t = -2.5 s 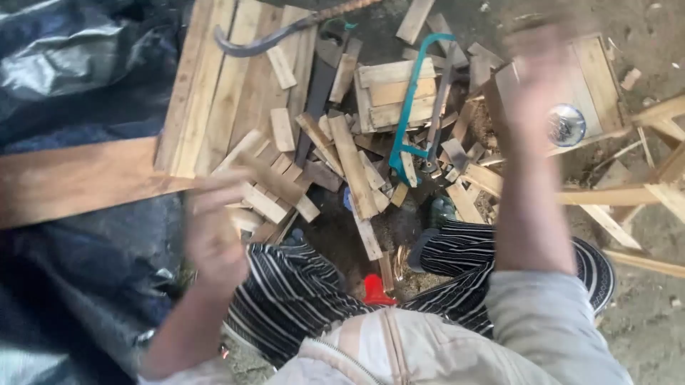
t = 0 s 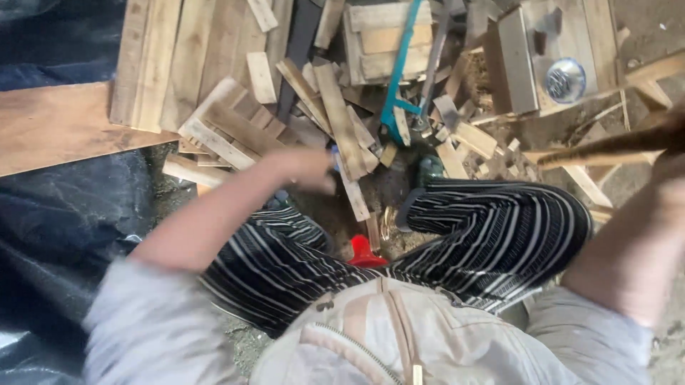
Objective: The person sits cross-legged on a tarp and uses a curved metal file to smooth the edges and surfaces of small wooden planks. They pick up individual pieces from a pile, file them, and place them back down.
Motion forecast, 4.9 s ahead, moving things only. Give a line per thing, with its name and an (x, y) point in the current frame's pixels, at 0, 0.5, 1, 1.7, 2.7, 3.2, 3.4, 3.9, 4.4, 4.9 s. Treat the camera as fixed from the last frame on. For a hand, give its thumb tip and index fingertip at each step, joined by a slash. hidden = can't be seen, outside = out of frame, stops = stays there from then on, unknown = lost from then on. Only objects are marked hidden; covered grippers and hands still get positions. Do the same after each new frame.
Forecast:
curved sickle blade with wooden handle: (642, 141) outside (619, 82) (548, 92) (498, 91) (497, 90) (498, 94) (457, 130) (430, 98) (367, 127)
teal hacksaw: (405, 64) (407, 51) (440, 70) (433, 83) stops
wide long wooden plank: (339, 120) (339, 120) (339, 120) (338, 115) (268, 118) (255, 116) stops
narrow yellowish wooden plank: (305, 96) (305, 96) (305, 96) (305, 96) (304, 93) (307, 87) (349, 63) (389, 56) (326, 130) (303, 129)
left hand: (324, 191)/(320, 181) (397, 126)/(393, 124) (428, 148)/(424, 137) (356, 150)/(332, 142) (343, 116)/(319, 104) (326, 115)/(300, 103) (347, 98)/(346, 79) (372, 118)/(382, 118) (317, 175)/(307, 151) (303, 169)/(298, 152)
right hand: (683, 118)/(650, 138) (608, 160)/(642, 122) (585, 160)/(613, 125) (554, 159)/(569, 131) (528, 158)/(544, 124) (524, 162)/(536, 125) (517, 156)/(530, 117) (473, 152)/(501, 142) (466, 126)/(481, 129) (390, 146)/(406, 145)

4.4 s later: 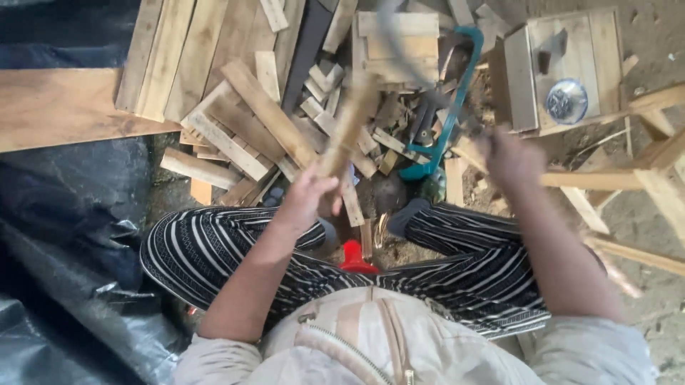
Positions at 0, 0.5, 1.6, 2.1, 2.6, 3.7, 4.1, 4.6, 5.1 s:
curved sickle blade with wooden handle: (455, 112) (393, 135) (348, 148) (350, 139) (388, 101) (350, 150) (383, 115) (397, 109) (393, 111)
narrow yellowish wooden plank: (345, 134) (321, 130) (320, 102) (316, 135) (291, 149) (329, 117) (341, 152) (336, 147) (350, 153)
left hand: (334, 178)/(324, 153) (319, 170)/(316, 153) (321, 149)/(315, 127) (321, 176)/(316, 159) (295, 186)/(296, 183) (318, 136)/(321, 152) (337, 165)/(345, 163) (320, 161)/(337, 171) (340, 198)/(352, 172)
right hand: (482, 142)/(496, 147) (404, 155)/(420, 155) (355, 151)/(365, 155) (360, 145)/(367, 148) (392, 120)/(396, 116) (364, 161)/(367, 160) (390, 133)/(392, 130) (406, 131)/(409, 125) (402, 126)/(404, 130)

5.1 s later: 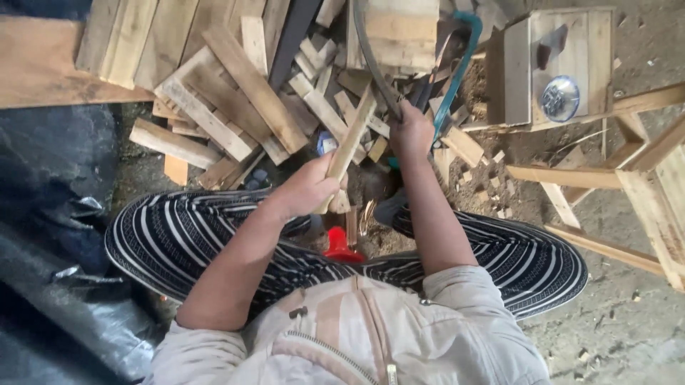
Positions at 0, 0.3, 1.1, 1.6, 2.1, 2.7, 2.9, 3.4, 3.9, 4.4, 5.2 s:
curved sickle blade with wooden handle: (390, 101) (378, 102) (396, 91) (388, 107) (448, 79) (405, 99) (358, 115) (378, 75) (343, 131) (371, 97) (393, 84)
narrow yellowish wooden plank: (349, 144) (342, 144) (354, 122) (351, 127) (375, 140) (329, 82) (341, 97) (340, 139) (315, 111) (327, 123) (330, 158)
left hand: (337, 191)/(349, 164) (333, 187)/(342, 161) (354, 177)/(337, 138) (352, 180)/(340, 144) (349, 193)/(357, 126) (344, 116)/(337, 70) (335, 141)/(341, 92) (333, 172)/(339, 132) (324, 150)/(295, 102) (331, 165)/(309, 115) (340, 191)/(328, 150)
right hand: (398, 116)/(399, 121) (392, 120)/(390, 121) (404, 109)/(408, 113) (402, 124)/(400, 120) (418, 100)/(414, 90) (390, 108)/(392, 107) (373, 130)/(375, 121) (392, 97)/(391, 88) (358, 141)/(361, 137) (387, 122)/(390, 110) (396, 107)/(401, 99)

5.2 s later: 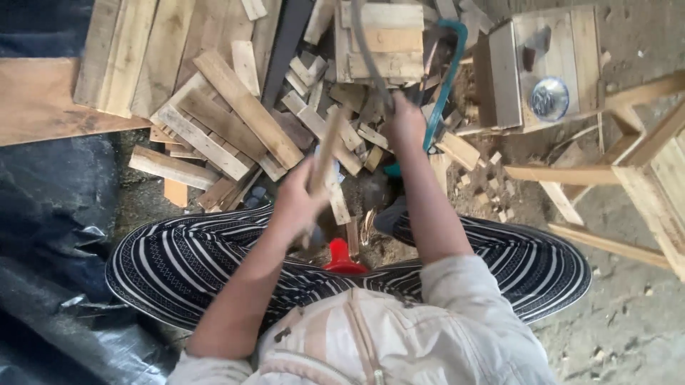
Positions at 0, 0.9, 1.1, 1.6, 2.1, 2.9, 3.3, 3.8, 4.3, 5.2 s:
curved sickle blade with wooden handle: (383, 91) (344, 134) (346, 135) (361, 118) (330, 143) (325, 144) (363, 114) (377, 101) (380, 121) (312, 170)
narrow yellowish wooden plank: (322, 166) (323, 143) (325, 147) (318, 163) (316, 160) (311, 168) (305, 160) (318, 151) (302, 149) (247, 134)
left hand: (333, 198)/(320, 158) (324, 160)/(331, 158) (324, 170)/(330, 160) (321, 175)/(323, 161) (318, 167)/(323, 161) (318, 180)/(317, 173) (313, 169)/(318, 173) (307, 197)/(296, 150) (303, 176)/(294, 160) (277, 142)/(263, 144)
right hand: (387, 113)/(392, 105) (356, 144)/(357, 137) (362, 139)/(362, 133) (371, 139)/(371, 134) (349, 156)/(346, 152) (343, 156)/(342, 151) (372, 135)/(369, 131) (380, 117)/(382, 118) (378, 137)/(374, 120) (323, 190)/(323, 168)

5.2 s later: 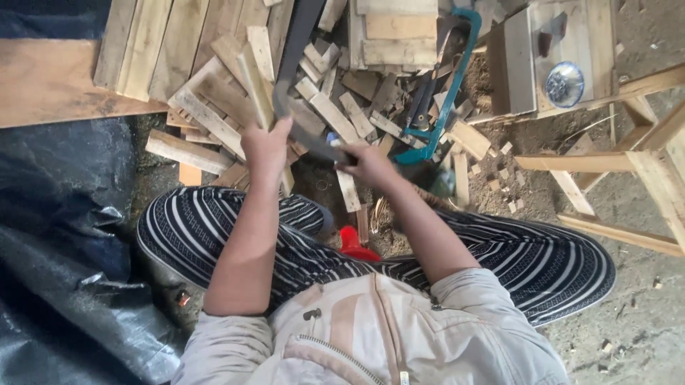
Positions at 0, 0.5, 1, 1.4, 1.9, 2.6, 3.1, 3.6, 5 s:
curved sickle blade with wooden handle: (326, 152) (348, 161) (338, 144) (339, 145) (367, 132) (446, 113) (428, 110) (438, 102) (434, 113)
narrow yellowish wooden plank: (262, 112) (259, 112) (260, 114) (264, 115) (295, 67) (372, 77) (368, 78) (370, 74) (370, 88)
small slatted wooden stool: (395, 30) (395, 30) (388, 41) (374, 103) stops
left hand: (293, 122)/(278, 124) (284, 128)/(268, 117) (282, 126)/(280, 126) (288, 123)/(279, 121) (314, 81)/(308, 69) (373, 76)/(373, 75) (370, 77)/(368, 74) (371, 71)/(368, 76) (380, 92)/(381, 73)
right hand: (336, 172)/(337, 150) (402, 69)/(419, 50) (371, 23)/(385, 6) (353, 64)/(365, 70) (393, 175)/(391, 143) (446, 138)/(448, 140) (430, 130)/(434, 138) (435, 118)/(441, 125) (432, 132)/(436, 143)

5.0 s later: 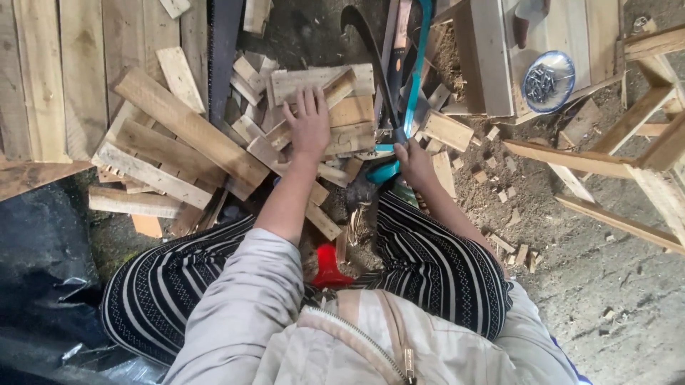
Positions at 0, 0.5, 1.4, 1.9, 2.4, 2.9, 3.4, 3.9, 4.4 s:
curved sickle blade with wooden handle: (394, 120) (388, 121) (389, 121) (396, 127) (382, 129) (380, 128) (385, 125) (392, 120) (394, 117)
narrow yellowish wooden plank: (310, 109) (304, 93) (305, 95) (307, 107) (304, 97) (302, 96) (302, 100) (303, 96) (303, 95)
left hand: (323, 110)/(319, 90) (313, 89)/(314, 83) (316, 87)/(315, 82) (316, 94)/(317, 87) (313, 88)/(313, 87) stops
right hand: (394, 146)/(402, 153) (394, 149)/(400, 155) (393, 148)/(402, 149) (393, 153)/(402, 159) (383, 154)/(391, 161) (381, 153)/(390, 158) (384, 147)/(393, 154) (389, 143)/(397, 148) (390, 142)/(400, 145)

